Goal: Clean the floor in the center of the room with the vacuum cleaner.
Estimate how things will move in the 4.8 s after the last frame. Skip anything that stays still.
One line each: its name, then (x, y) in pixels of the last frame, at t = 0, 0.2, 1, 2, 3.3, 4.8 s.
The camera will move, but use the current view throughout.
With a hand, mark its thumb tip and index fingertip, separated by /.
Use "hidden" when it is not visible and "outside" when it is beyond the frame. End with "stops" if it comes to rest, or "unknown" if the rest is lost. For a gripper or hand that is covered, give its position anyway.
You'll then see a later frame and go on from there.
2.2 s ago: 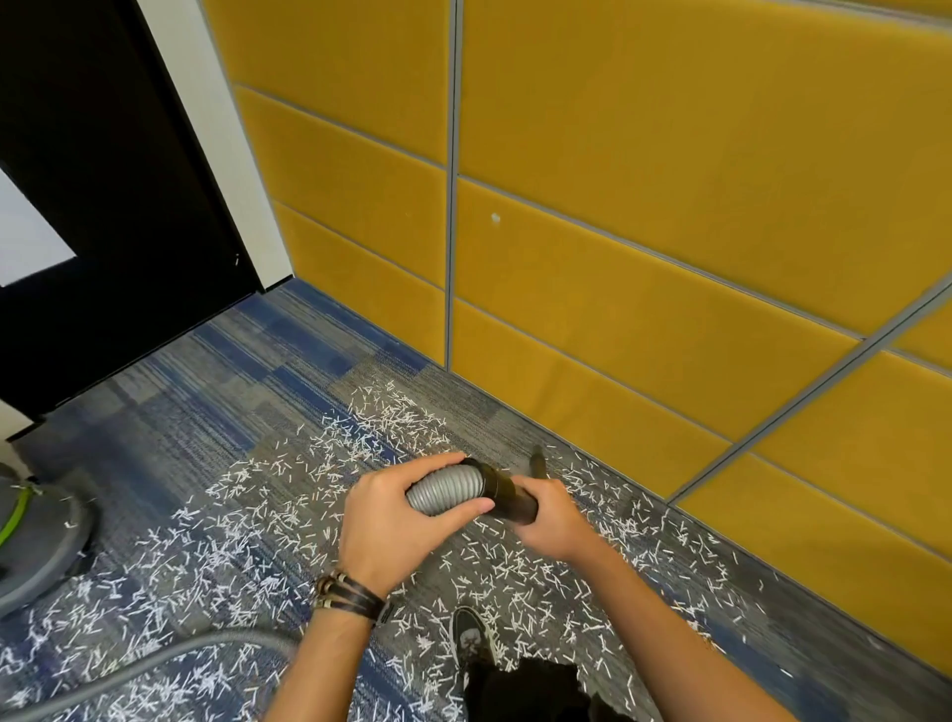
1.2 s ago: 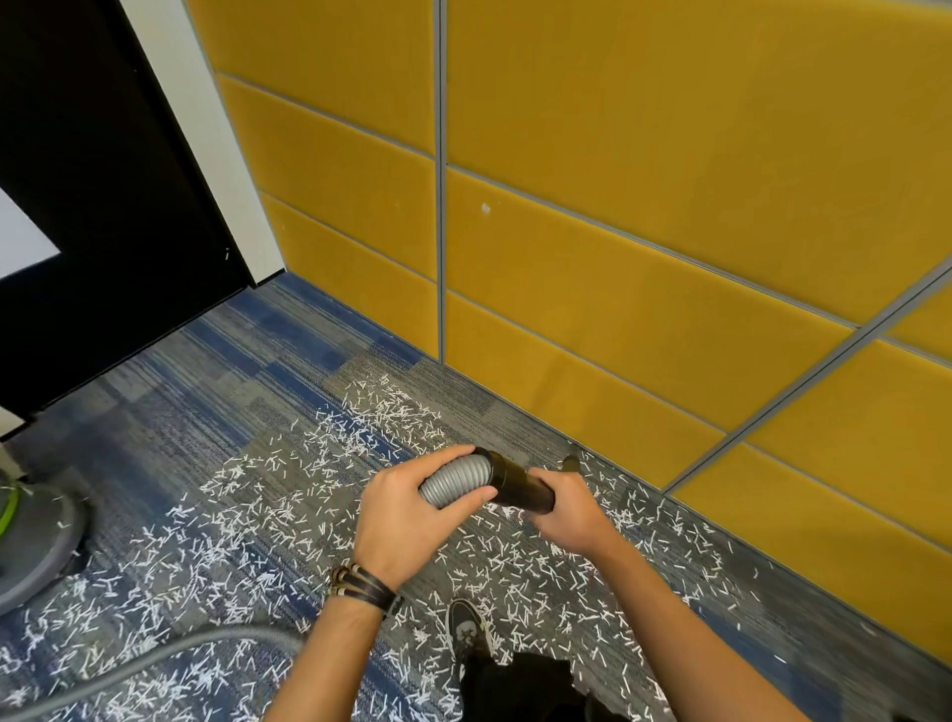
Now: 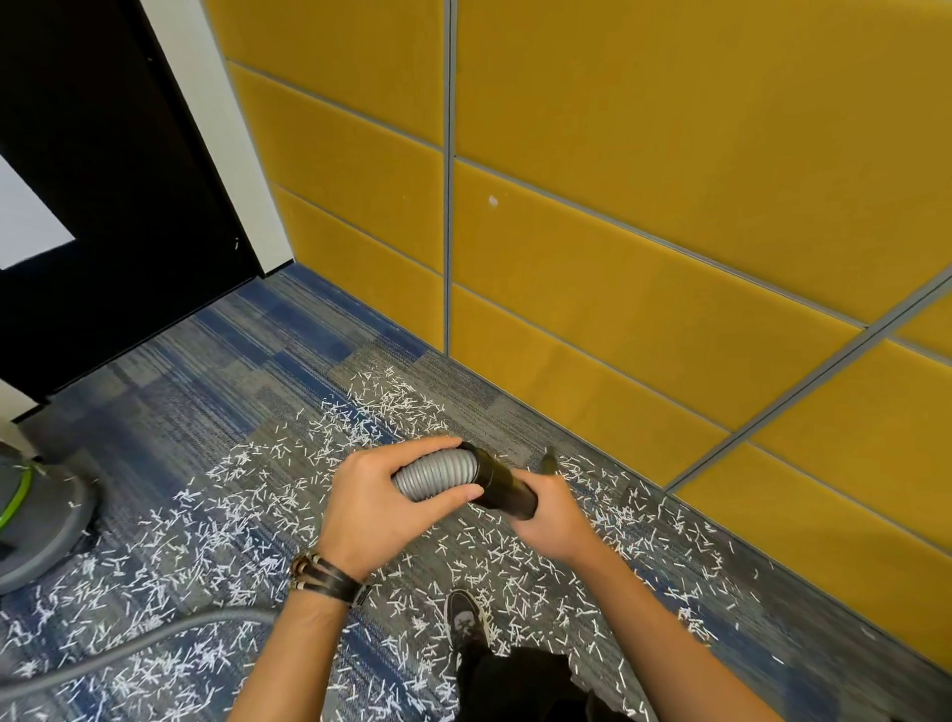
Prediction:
black vacuum wand with grey ribbed hose: (498, 484) (506, 499) (457, 539) (493, 585) (585, 568) (646, 581)
left hand: (478, 492)/(462, 439) (483, 514)/(466, 458) (428, 580)/(407, 508) (469, 633)/(444, 554) (607, 624)/(560, 546) (694, 652)/(637, 557)
right hand: (508, 514)/(500, 507) (516, 527)/(506, 518) (458, 556)/(453, 548) (503, 597)/(487, 585) (579, 583)/(572, 581) (618, 597)/(611, 584)

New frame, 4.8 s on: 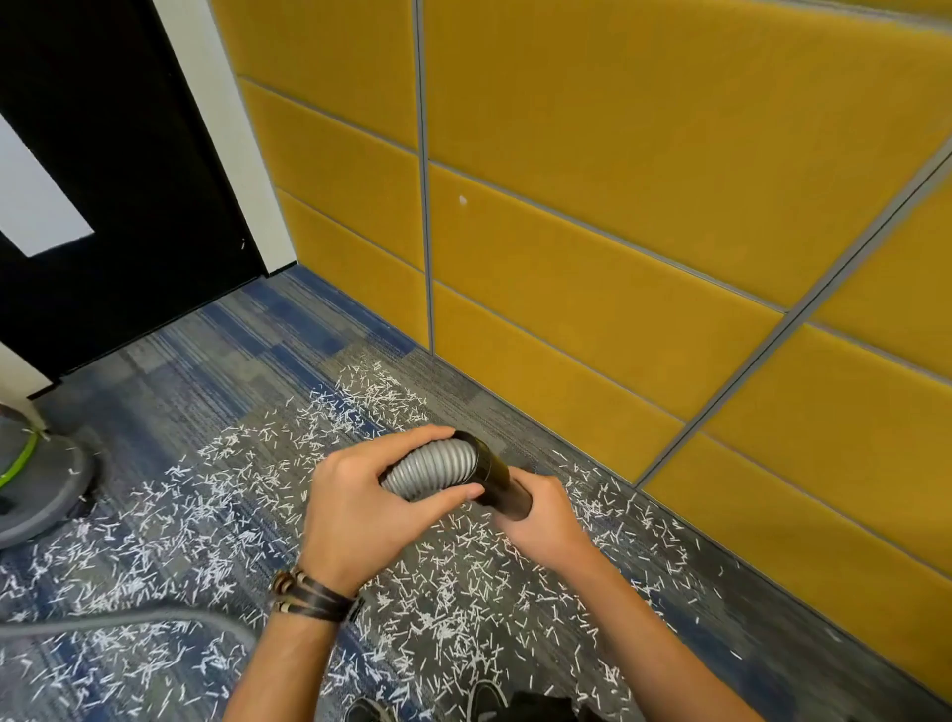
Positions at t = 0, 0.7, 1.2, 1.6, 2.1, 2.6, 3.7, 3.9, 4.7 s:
black vacuum wand with grey ribbed hose: (494, 476) (541, 483) (563, 475) (585, 492) (587, 490) (589, 516) (527, 553) (519, 559) (525, 591)
left hand: (476, 491)/(452, 428) (541, 502)/(507, 448) (563, 489)/(531, 439) (593, 506)/(564, 452) (593, 504)/(563, 450) (589, 536)/(567, 479) (515, 595)/(495, 522) (512, 609)/(492, 534) (503, 642)/(485, 559)
right hand: (496, 513)/(489, 501) (543, 509)/(535, 502) (563, 502)/(556, 498) (574, 519)/(572, 516) (586, 520)/(581, 518) (589, 541)/(583, 537) (531, 572)/(522, 568) (516, 577)/(511, 576) (521, 611)/(512, 603)

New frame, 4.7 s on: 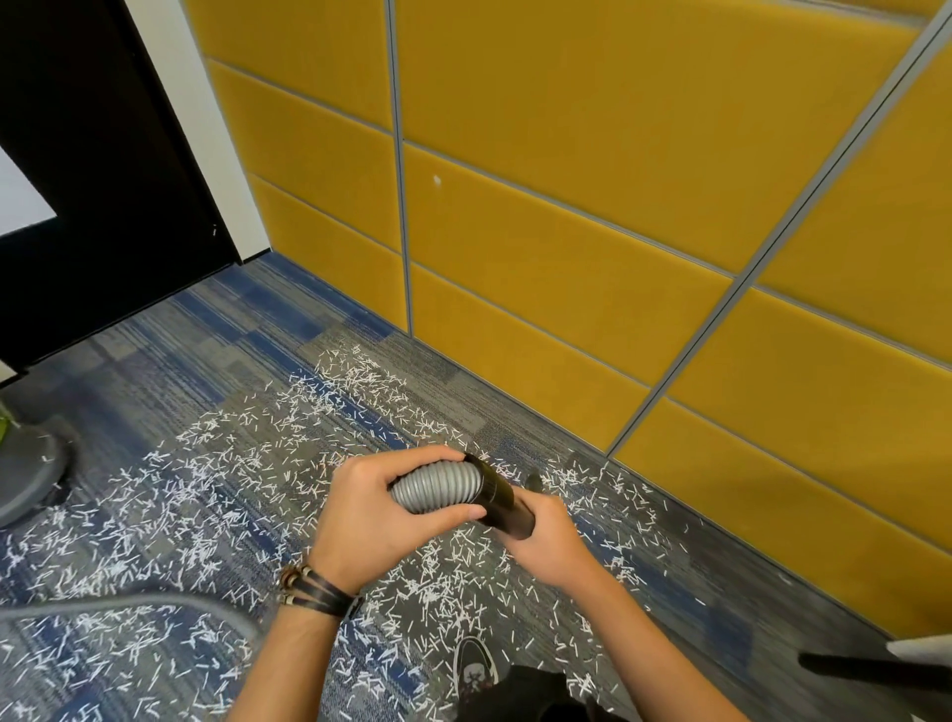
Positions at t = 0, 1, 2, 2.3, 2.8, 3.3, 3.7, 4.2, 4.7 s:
black vacuum wand with grey ribbed hose: (500, 497) (491, 523) (506, 580) (510, 602) (490, 573) (514, 523) (522, 498) (525, 477) (548, 482)
left hand: (479, 514)/(464, 456) (465, 552)/(449, 490) (473, 620)/(455, 538) (477, 645)/(463, 568) (465, 612)/(448, 536) (496, 552)/(477, 477) (505, 517)/(488, 461) (509, 486)/(491, 437) (538, 489)/(521, 437)
right hand: (498, 529)/(490, 521) (492, 546)/(488, 544) (522, 599)/(511, 597) (517, 616)/(513, 615) (504, 586)/(494, 586) (519, 546)/(511, 540) (525, 526)/(519, 520) (535, 504)/(527, 501) (543, 510)/(541, 507)

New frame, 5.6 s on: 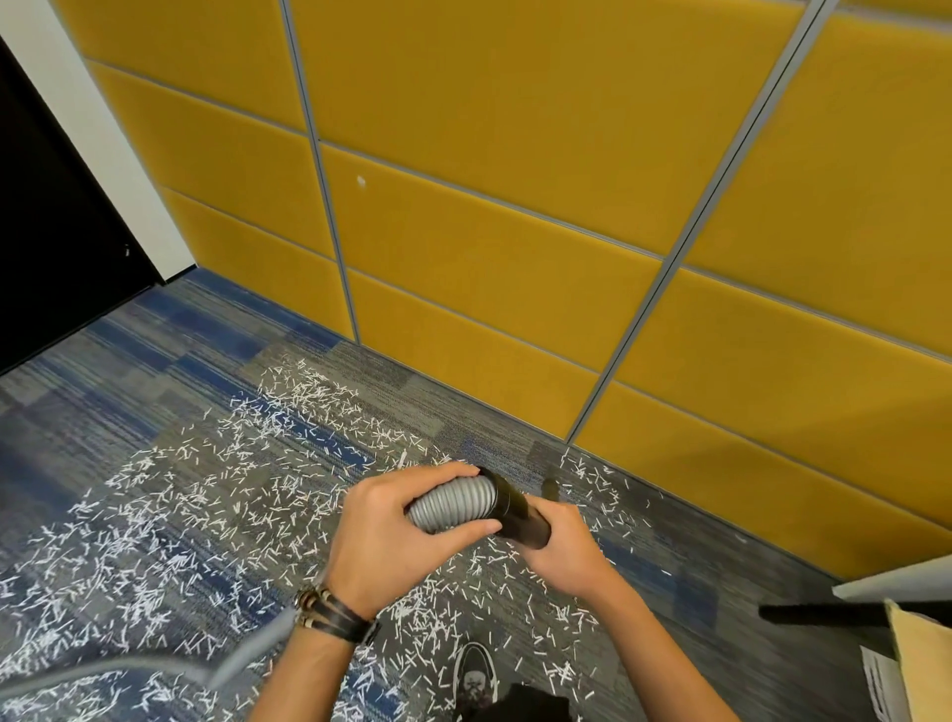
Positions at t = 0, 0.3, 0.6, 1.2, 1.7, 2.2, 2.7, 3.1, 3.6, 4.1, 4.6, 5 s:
black vacuum wand with grey ribbed hose: (515, 511) (520, 484) (528, 488) (554, 510) (514, 488) (523, 523) (520, 542) (502, 575) (488, 600) (467, 623) (498, 609) (533, 565)
left hand: (494, 528)/(475, 462) (503, 496)/(484, 439) (511, 501)/(494, 447) (528, 525)/(519, 481) (500, 504)/(486, 456) (500, 544)/(484, 478) (499, 576)/(489, 509) (475, 616)/(462, 538) (446, 652)/(435, 568) (418, 701)/(406, 606) (458, 668)/(443, 581) (509, 600)/(495, 528)
right hand: (514, 538)/(508, 532) (528, 509)/(522, 503) (542, 516)/(533, 514) (581, 539)/(568, 533) (542, 512)/(533, 511) (538, 545)/(529, 544) (538, 560)/(531, 558) (519, 597)/(512, 596) (498, 618)/(493, 614) (482, 630)/(472, 626) (514, 619)/(505, 611) (539, 589)/(532, 582)

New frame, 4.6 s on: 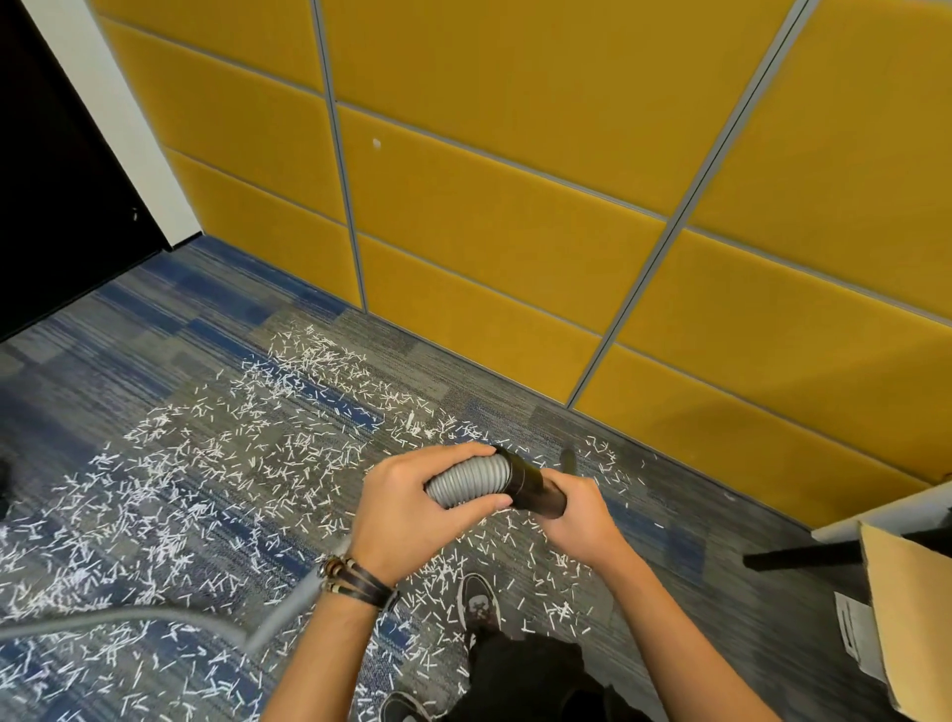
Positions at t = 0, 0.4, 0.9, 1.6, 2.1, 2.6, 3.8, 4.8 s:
black vacuum wand with grey ribbed hose: (530, 485) (557, 457) (567, 429) (578, 422) (587, 415) (601, 421) (567, 450) (556, 484)
left hand: (509, 501)/(492, 444) (546, 460)/(530, 413) (558, 423)/(544, 383) (566, 410)/(552, 374) (570, 407)/(563, 374) (582, 418)/(578, 385) (553, 442)/(537, 402) (540, 485)/(534, 440)
right hand: (537, 511)/(529, 503) (557, 491)/(551, 484) (573, 462)/(565, 455) (587, 462)/(580, 456) (599, 454)/(591, 446) (623, 456)/(607, 441) (575, 486)/(570, 480) (561, 517)/(554, 510)

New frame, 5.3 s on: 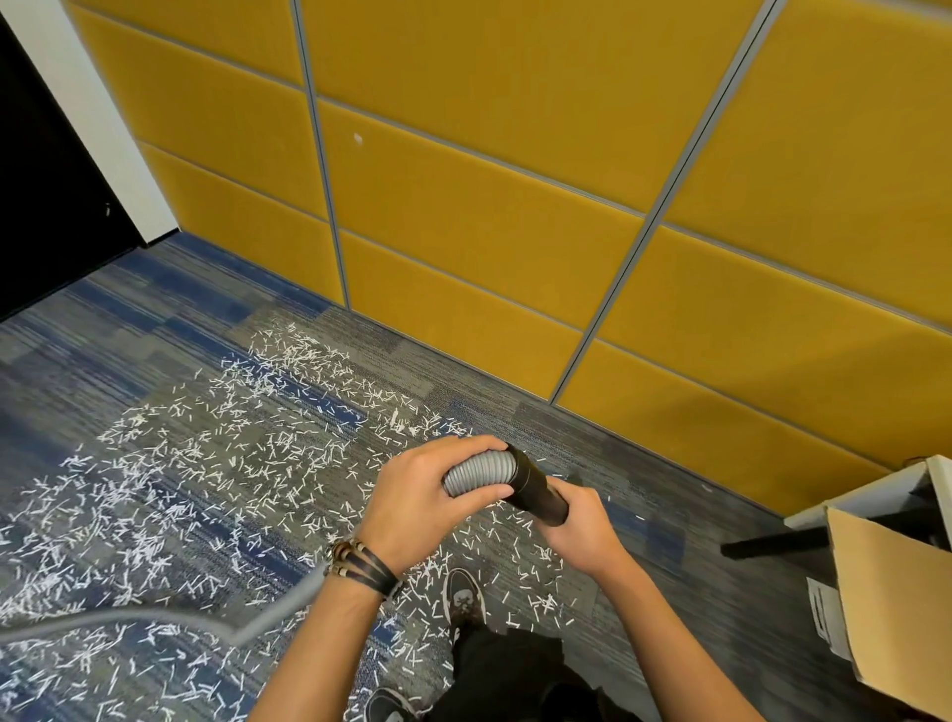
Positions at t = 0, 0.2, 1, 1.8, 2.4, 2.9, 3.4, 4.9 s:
black vacuum wand with grey ribbed hose: (534, 485) (524, 497) (505, 503) (550, 463) (508, 446) (464, 455) (443, 483) (508, 491)
left hand: (510, 490)/(503, 441) (495, 504)/(491, 442) (465, 508)/(461, 452) (523, 452)/(522, 411) (480, 433)/(482, 395) (421, 441)/(434, 393) (392, 475)/(407, 419) (470, 480)/(481, 439)
right hand: (542, 520)/(531, 511) (531, 534)/(524, 525) (518, 542)/(510, 531) (558, 507)/(550, 488) (533, 492)/(525, 483) (477, 500)/(474, 494) (460, 525)/(453, 514) (519, 532)/(514, 518)

